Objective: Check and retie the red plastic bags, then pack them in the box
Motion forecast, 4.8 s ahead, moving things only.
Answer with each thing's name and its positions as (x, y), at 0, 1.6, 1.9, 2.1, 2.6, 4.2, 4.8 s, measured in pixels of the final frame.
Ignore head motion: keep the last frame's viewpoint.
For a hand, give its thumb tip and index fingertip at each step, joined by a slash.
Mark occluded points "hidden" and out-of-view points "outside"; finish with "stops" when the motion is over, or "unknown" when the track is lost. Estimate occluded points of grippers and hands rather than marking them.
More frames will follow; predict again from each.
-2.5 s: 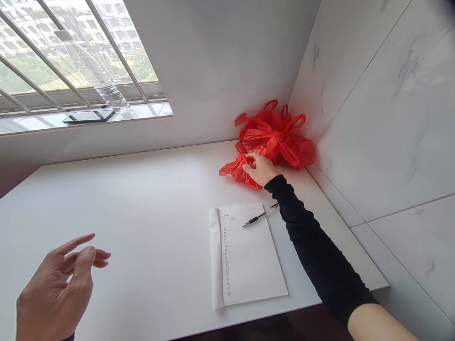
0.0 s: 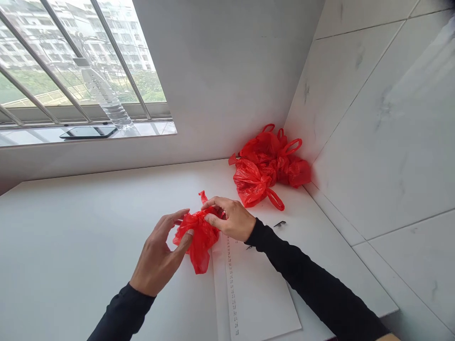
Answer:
red plastic bag: (198, 237) (201, 229) (192, 222) (192, 223) (193, 230) (187, 225) (192, 226)
right hand: (208, 218)/(203, 213) (204, 215)/(208, 211) (214, 205)/(215, 202) (218, 203)/(218, 200) (215, 213)/(217, 210) (209, 207)/(211, 205) (214, 204)/(216, 195)

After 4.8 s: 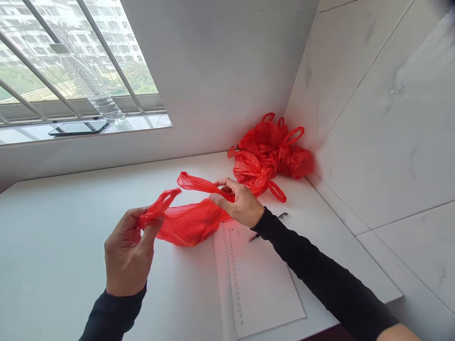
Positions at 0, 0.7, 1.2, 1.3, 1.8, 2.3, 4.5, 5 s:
red plastic bag: (188, 222) (190, 218) (183, 226) (185, 224) (199, 231) stops
left hand: (161, 215)/(157, 214) (150, 216)/(154, 215) unknown
right hand: (211, 198)/(213, 189) (225, 180)/(230, 168) (203, 213)/(201, 220) (205, 213)/(207, 221) (214, 226)/(212, 202) (211, 224)/(205, 217) (207, 234)/(206, 226) (213, 210)/(212, 205)

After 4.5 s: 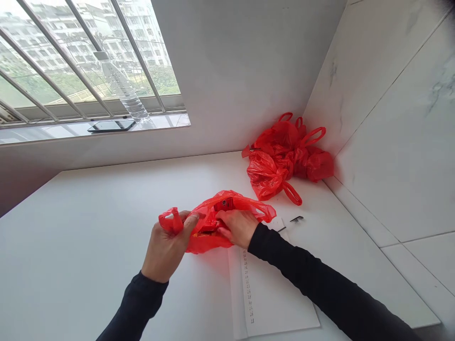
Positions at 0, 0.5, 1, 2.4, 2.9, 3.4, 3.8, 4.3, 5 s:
red plastic bag: (213, 224) (214, 224) (215, 223) (219, 224) (219, 225) (227, 219) (220, 219) (213, 227) (205, 221)
right hand: (220, 229)/(219, 221) (227, 206)/(226, 201) (220, 222)/(214, 215) (215, 248)/(216, 245) (209, 237)/(211, 230) unknown

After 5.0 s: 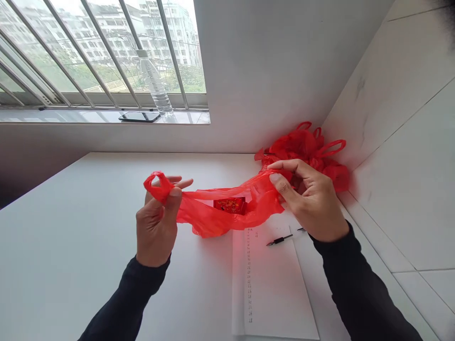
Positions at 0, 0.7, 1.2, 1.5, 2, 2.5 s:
red plastic bag: (224, 210) (218, 241) (202, 242) (212, 236) (216, 228) (216, 216)
left hand: (181, 187)/(192, 184) (233, 239)/(240, 231) (213, 221)/(218, 221) (223, 237)/(219, 227) (214, 219)/(230, 210) (196, 197)/(205, 182)

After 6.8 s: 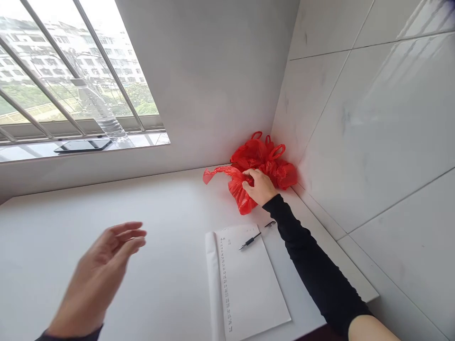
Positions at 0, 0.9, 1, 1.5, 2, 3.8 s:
red plastic bag with long torn handle: (242, 189) (194, 248) (194, 248) (191, 250) (188, 246) hidden
right hand: (245, 183)/(242, 177) (205, 228)/(197, 220) (204, 229)/(200, 223) (208, 226)/(199, 225) (212, 223)/(203, 221) unknown

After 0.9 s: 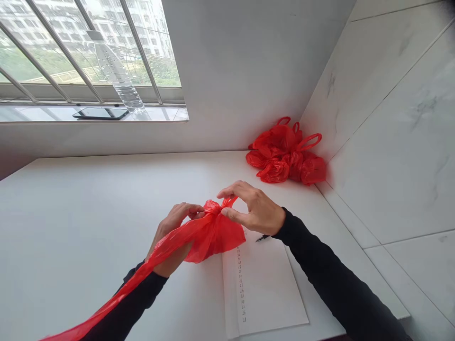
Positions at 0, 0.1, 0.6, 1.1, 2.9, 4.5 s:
red plastic bag with long torn handle: (212, 232) (212, 232) (208, 233) (206, 229) hidden (198, 229)
left hand: (199, 221)/(202, 220) (197, 222)/(200, 220) (189, 221)/(194, 215) (183, 209)/(185, 202) unknown

